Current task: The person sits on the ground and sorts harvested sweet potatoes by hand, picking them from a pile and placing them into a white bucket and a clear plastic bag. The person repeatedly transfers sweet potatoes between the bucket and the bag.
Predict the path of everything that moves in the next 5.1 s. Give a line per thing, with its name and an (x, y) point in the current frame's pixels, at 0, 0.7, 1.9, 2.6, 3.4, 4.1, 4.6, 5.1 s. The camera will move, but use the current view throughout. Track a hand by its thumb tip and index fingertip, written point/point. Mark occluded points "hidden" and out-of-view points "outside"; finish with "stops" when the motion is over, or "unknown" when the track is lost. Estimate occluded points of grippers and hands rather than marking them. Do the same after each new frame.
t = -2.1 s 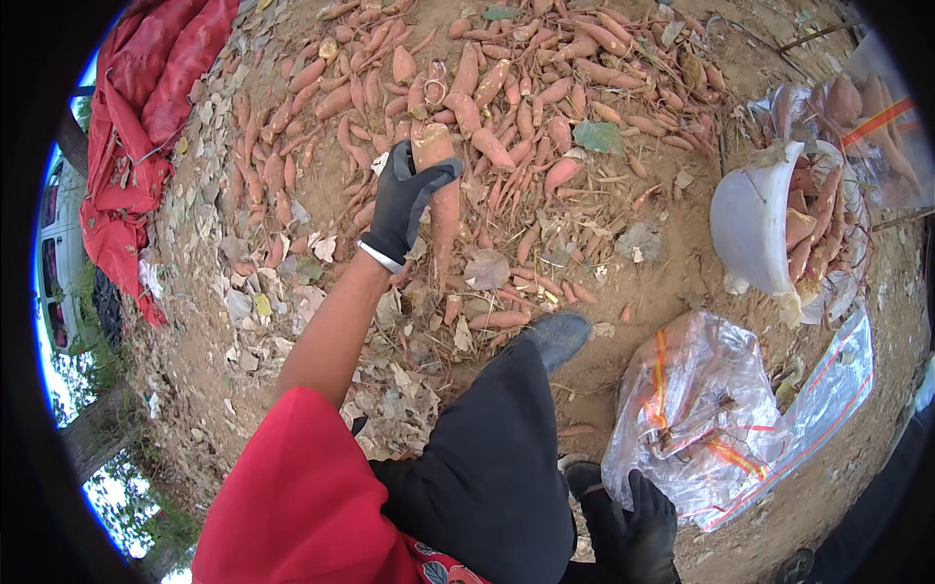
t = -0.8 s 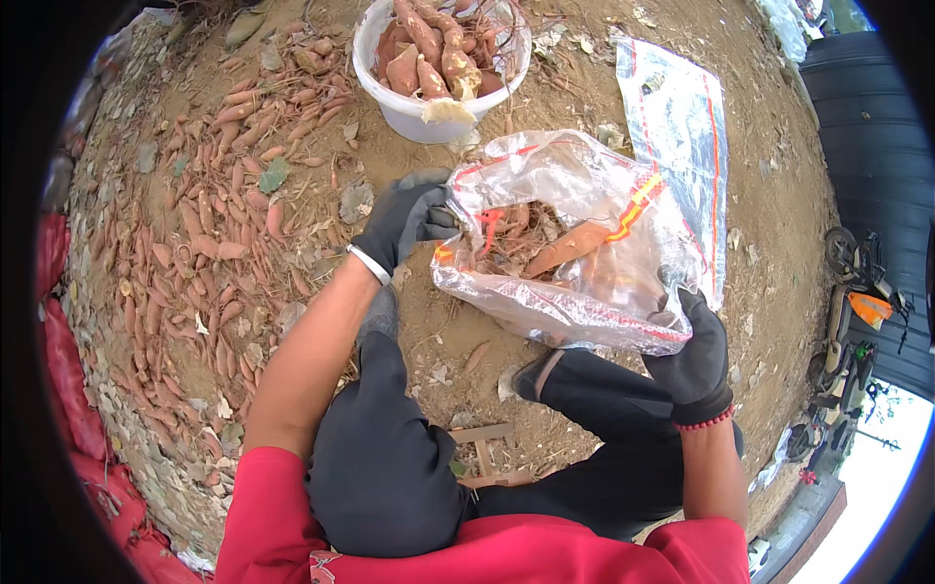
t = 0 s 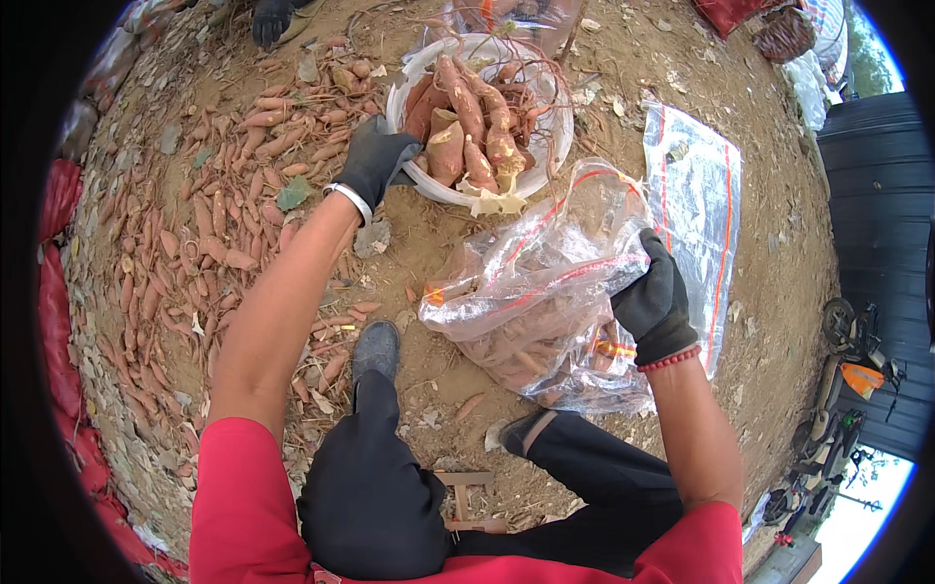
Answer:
clear plastic bag with orange stripes: (541, 299) (535, 326) (532, 386) (502, 344) (531, 341) (519, 370) (630, 433) (572, 365)
white bucket with red lettering: (479, 120) (460, 207) (526, 271) (612, 303) (632, 313) (669, 288) (878, 406) (805, 265)
left hand: (413, 138)/(407, 129) (422, 255)/(397, 190) (426, 207)/(429, 179) (529, 258)/(519, 267) (526, 271)/(529, 274) (577, 213)/(575, 217) (836, 260)/(826, 242) (531, 314)/(531, 314)
right hand: (643, 236)/(625, 224) (630, 223)/(610, 198) (608, 311)/(673, 276) (656, 369)/(656, 351) (670, 360)/(662, 339) (689, 353)/(683, 327) (854, 435)/(860, 389) (771, 368)/(772, 329)

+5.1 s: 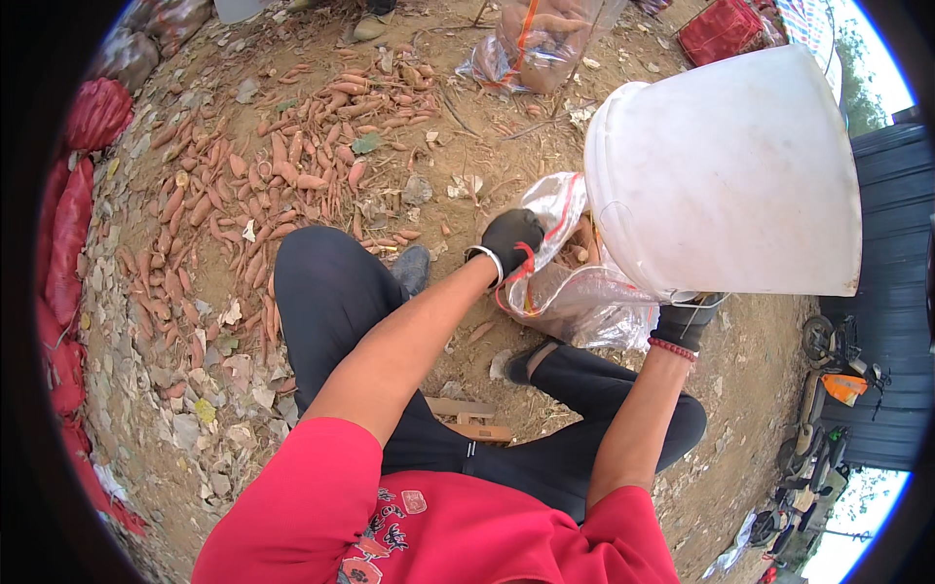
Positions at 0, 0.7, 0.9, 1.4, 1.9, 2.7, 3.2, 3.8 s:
clear plastic bag with orange stripes: (573, 277) (552, 261) (591, 269) (685, 262) (727, 229) (635, 225) (610, 224) (610, 219)
white bucket with red lettering: (719, 175) (514, 112) stops
left hand: (544, 234)/(544, 237) (537, 292)/(539, 286) (517, 248)/(517, 246) (574, 156)/(576, 143) (735, 105)/(732, 88) (585, 116)/(595, 103) (545, 59)/(561, 94) (606, 77)/(618, 91)
right hand: (722, 267)/(720, 247) (630, 151)/(628, 146) (704, 220)/(685, 200) (849, 276)/(836, 252) (874, 265)/(867, 242) (793, 250)/(776, 248) (730, 222)/(736, 232) (725, 224)/(753, 186)

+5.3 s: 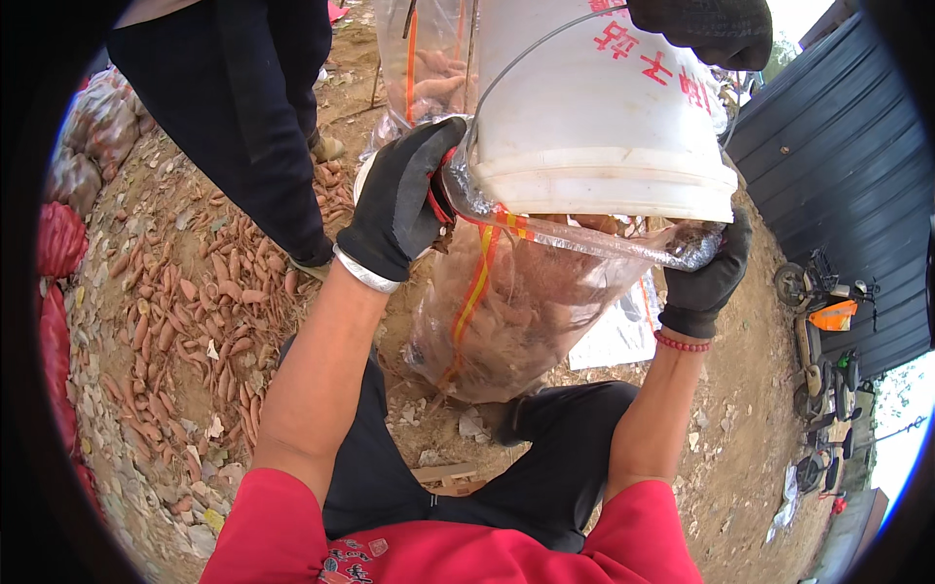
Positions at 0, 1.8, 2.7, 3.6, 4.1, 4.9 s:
clear plastic bag with orange stripes: (519, 299) (567, 358) (551, 288) (569, 317) (588, 379) (590, 349)
left hand: (454, 181)/(456, 125) (514, 177)/(543, 130) (478, 187)/(490, 190) (508, 250)/(515, 245) (471, 226)/(490, 236) (481, 250)/(491, 243)
right hand: (743, 221)/(720, 204) (742, 314)/(765, 289) (664, 352)/(678, 311) (619, 297)/(607, 286) (749, 319)/(736, 288) (719, 326)/(698, 293)

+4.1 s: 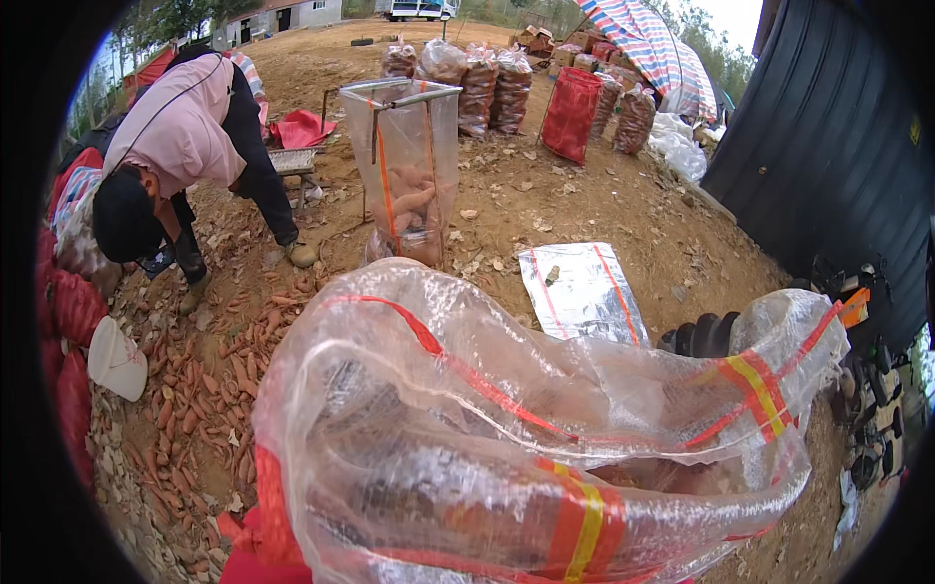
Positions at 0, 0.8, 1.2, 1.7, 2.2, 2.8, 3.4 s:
clear plastic bag with orange stripes: (526, 445) (535, 422) (519, 403) (524, 391) (539, 395) (532, 379) (603, 384)
left hand: (410, 333)/(429, 338) (423, 350)/(436, 344) (452, 352)/(463, 348) (444, 327)/(458, 329) (460, 325)/(465, 322) (450, 294)/(465, 289) (558, 285)/(566, 303)
right hand: (703, 363)/(684, 337) (678, 377)/(651, 352) (620, 352)/(594, 341) (610, 361)/(590, 356) (653, 346)/(630, 336) (646, 349)/(629, 341) (699, 349)/(685, 338)

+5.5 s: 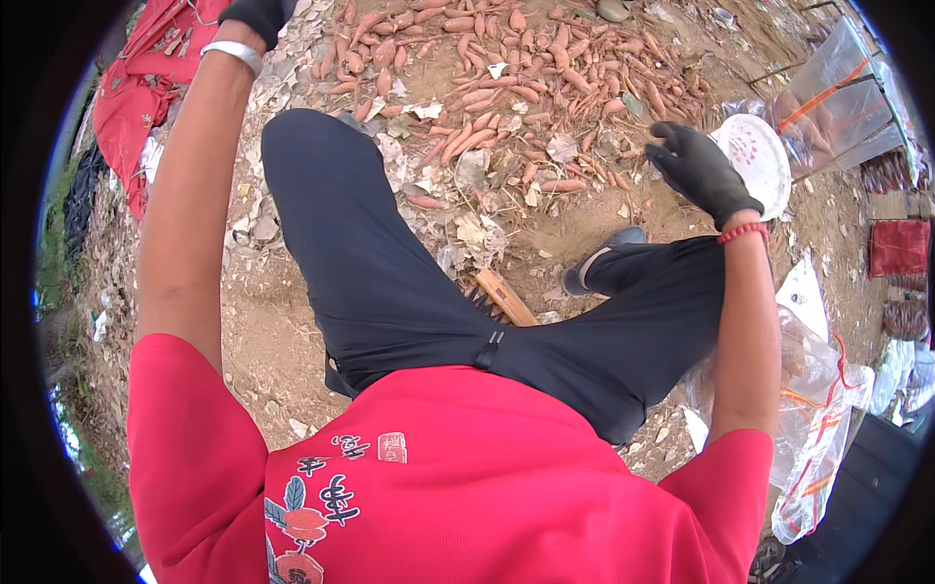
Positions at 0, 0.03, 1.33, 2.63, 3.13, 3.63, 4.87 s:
slender sweet potato: hidden hidden hidden (560, 123) (783, 148) hidden hidden
long thin root stem: hidden hidden hidden (485, 137) (783, 87) (812, 68) (506, 221)
small sweet potato: hidden hidden hidden (487, 121) (487, 121) (487, 121) (495, 102)
left hand: outside outside outside (286, 42)/(318, 18) (304, 21)/(330, 11) (290, 27)/(318, 14) (294, 36)/(321, 25)
right hand: (649, 147)/(659, 133) (632, 140)/(645, 137) (732, 123)/(724, 120) (569, 137)/(563, 114) (803, 128)/(805, 133) (816, 135)/(829, 148) (517, 122)/(517, 105)

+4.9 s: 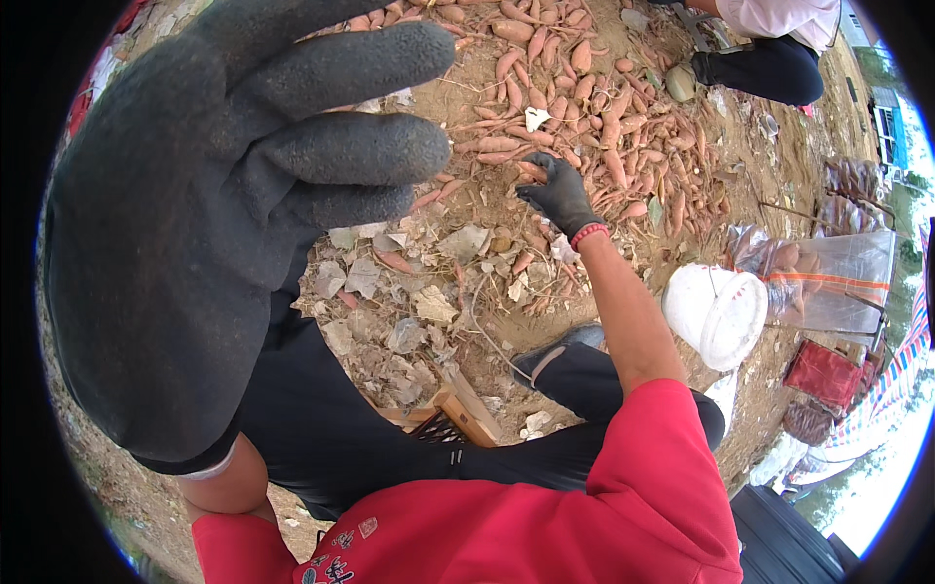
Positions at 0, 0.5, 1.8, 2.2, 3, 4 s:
small sweet potato: (532, 171) (764, 342) hidden hidden hidden hidden
small tapered sweet potato: hidden (629, 261) (629, 261) (629, 261) (611, 240) hidden
left hand: (231, 73)/(328, 12) (273, 114)/(355, 30) (282, 138)/(349, 54) (330, 113)/(392, 29) (277, 94)/(339, 28) (283, 125)/(340, 48)
right hand: (540, 194)/(547, 167) (765, 329)/(783, 301) (563, 270)/(576, 246) (752, 332)/(766, 317) (588, 264)/(599, 244) (642, 263)/(659, 223)

